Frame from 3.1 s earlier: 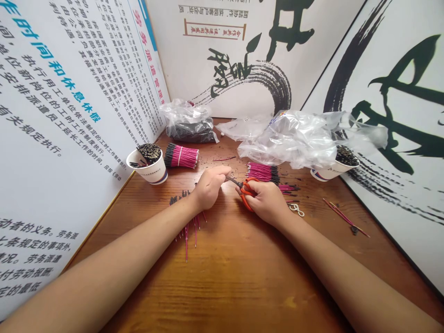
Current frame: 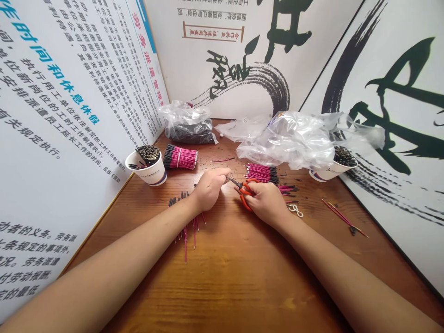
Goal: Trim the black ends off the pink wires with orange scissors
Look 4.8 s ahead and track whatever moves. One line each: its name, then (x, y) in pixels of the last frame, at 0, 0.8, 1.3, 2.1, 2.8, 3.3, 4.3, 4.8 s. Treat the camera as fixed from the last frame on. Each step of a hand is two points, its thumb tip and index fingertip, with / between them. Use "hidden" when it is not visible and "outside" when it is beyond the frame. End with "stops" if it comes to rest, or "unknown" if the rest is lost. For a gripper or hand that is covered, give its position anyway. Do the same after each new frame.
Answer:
orange-handled scissors: (242, 188) (246, 187) (245, 184) (244, 185) (244, 185) (243, 185) (250, 182) (243, 178)
pink wire with black end: (228, 177) (228, 174) (231, 168) (232, 169) (233, 169) (231, 168) (234, 169) (229, 170)
left hand: (227, 174)/(219, 186) (228, 172)/(221, 184) (228, 168)/(231, 176) (229, 169)/(233, 176) (231, 170)/(237, 175) (231, 168)/(235, 173) (234, 170)/(235, 176) (225, 171)/(229, 173)
right hand: (239, 191)/(248, 202) (240, 189)/(254, 199) (239, 188)/(254, 197) (238, 187)/(252, 197) (238, 187)/(252, 197) (238, 187)/(251, 197) (244, 186)/(248, 192) (242, 185)/(243, 185)

